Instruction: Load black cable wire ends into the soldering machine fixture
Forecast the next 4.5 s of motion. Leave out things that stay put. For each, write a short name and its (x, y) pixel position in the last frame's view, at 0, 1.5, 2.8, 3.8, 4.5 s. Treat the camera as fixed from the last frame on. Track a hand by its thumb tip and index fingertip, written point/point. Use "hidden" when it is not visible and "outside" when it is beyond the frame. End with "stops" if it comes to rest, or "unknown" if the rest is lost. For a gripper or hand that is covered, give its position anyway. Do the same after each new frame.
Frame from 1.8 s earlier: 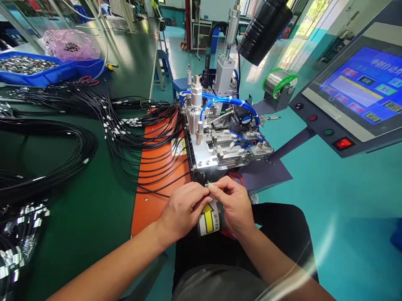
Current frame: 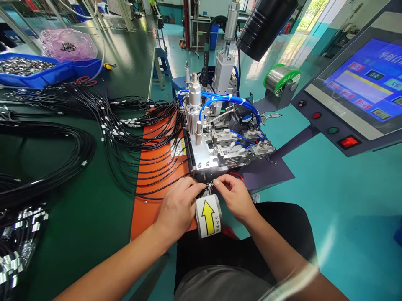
right hand: (216, 181)/(216, 189) (215, 181)/(214, 187) (213, 187)/(212, 193) (219, 179)/(214, 180) (215, 180)/(214, 186)

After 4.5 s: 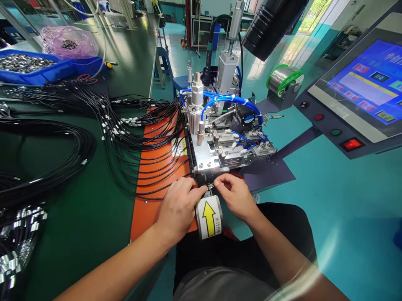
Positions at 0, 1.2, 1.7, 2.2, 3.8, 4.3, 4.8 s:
bundle of black cables: (83, 145) (83, 145) (83, 145) (83, 145) (38, 170) (55, 149) (74, 125)
left hand: (199, 193)/(205, 189) (201, 195)/(212, 185) (193, 194)/(198, 194) (194, 201)/(197, 195) (87, 174)/(80, 166) unknown
right hand: (216, 181)/(215, 186) (216, 181)/(216, 187) (214, 179)/(215, 189) (228, 195)/(228, 204) unknown

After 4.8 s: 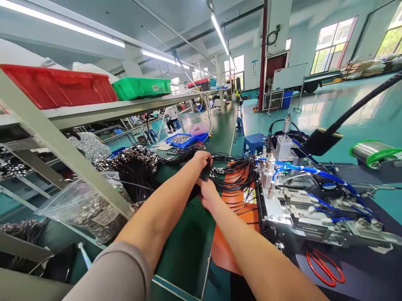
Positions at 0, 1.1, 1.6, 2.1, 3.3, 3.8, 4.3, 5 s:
bundle of black cables: (205, 170) (187, 180) (175, 210) (190, 224) hidden (190, 210) (197, 215) (213, 187)
black cable with stripped wire ends: hidden hidden hidden hidden hidden (200, 204) (213, 233) hidden
right hand: (191, 175)/(195, 176) (174, 194)/(181, 185) (188, 248)/(187, 238) (258, 300)/(236, 277) unknown

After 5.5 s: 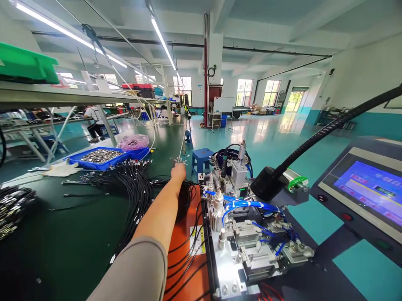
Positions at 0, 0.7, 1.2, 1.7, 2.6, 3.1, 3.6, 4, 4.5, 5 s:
left hand: (189, 174)/(185, 171) outside outside outside outside outside outside outside outside outside

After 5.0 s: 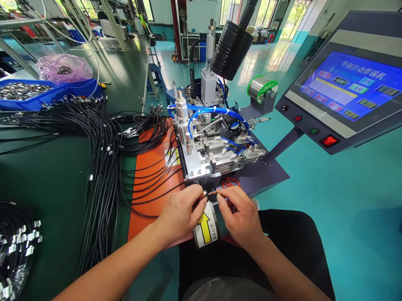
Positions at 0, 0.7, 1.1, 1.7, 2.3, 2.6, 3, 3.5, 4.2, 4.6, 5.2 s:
bundle of black cables: (104, 170) (104, 170) (104, 170) (97, 235) (111, 171) stops
black cable with stripped wire ends: (127, 205) (128, 205) (129, 207) (128, 219) (131, 206) (129, 217) stops
left hand: (206, 200)/(201, 207) (205, 199)/(200, 206) (201, 199)/(198, 206) (169, 187)/(159, 187) (188, 195)/(188, 199) (197, 199)/(198, 202) (201, 202)/(200, 208) stops
right hand: (222, 198)/(215, 194) (217, 198)/(214, 202) (215, 197)/(213, 199) outside outside (221, 205)/(219, 204) (214, 202)/(210, 195) (214, 204)/(208, 198) (214, 204)/(209, 199) (214, 199)/(210, 196) (214, 202)/(208, 200)

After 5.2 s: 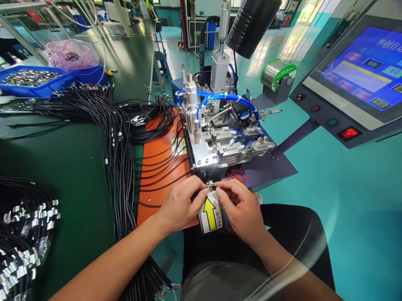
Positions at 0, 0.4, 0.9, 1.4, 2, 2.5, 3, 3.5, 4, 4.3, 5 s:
right hand: (220, 191)/(214, 188) (222, 190)/(217, 184) (221, 192)/(215, 187) (218, 187)/(213, 186) (215, 191)/(212, 193) (221, 190)/(214, 184) (221, 190)/(215, 184) (217, 187)/(215, 190) (215, 185)/(216, 191) (215, 186)/(214, 188) (223, 182)/(218, 182)

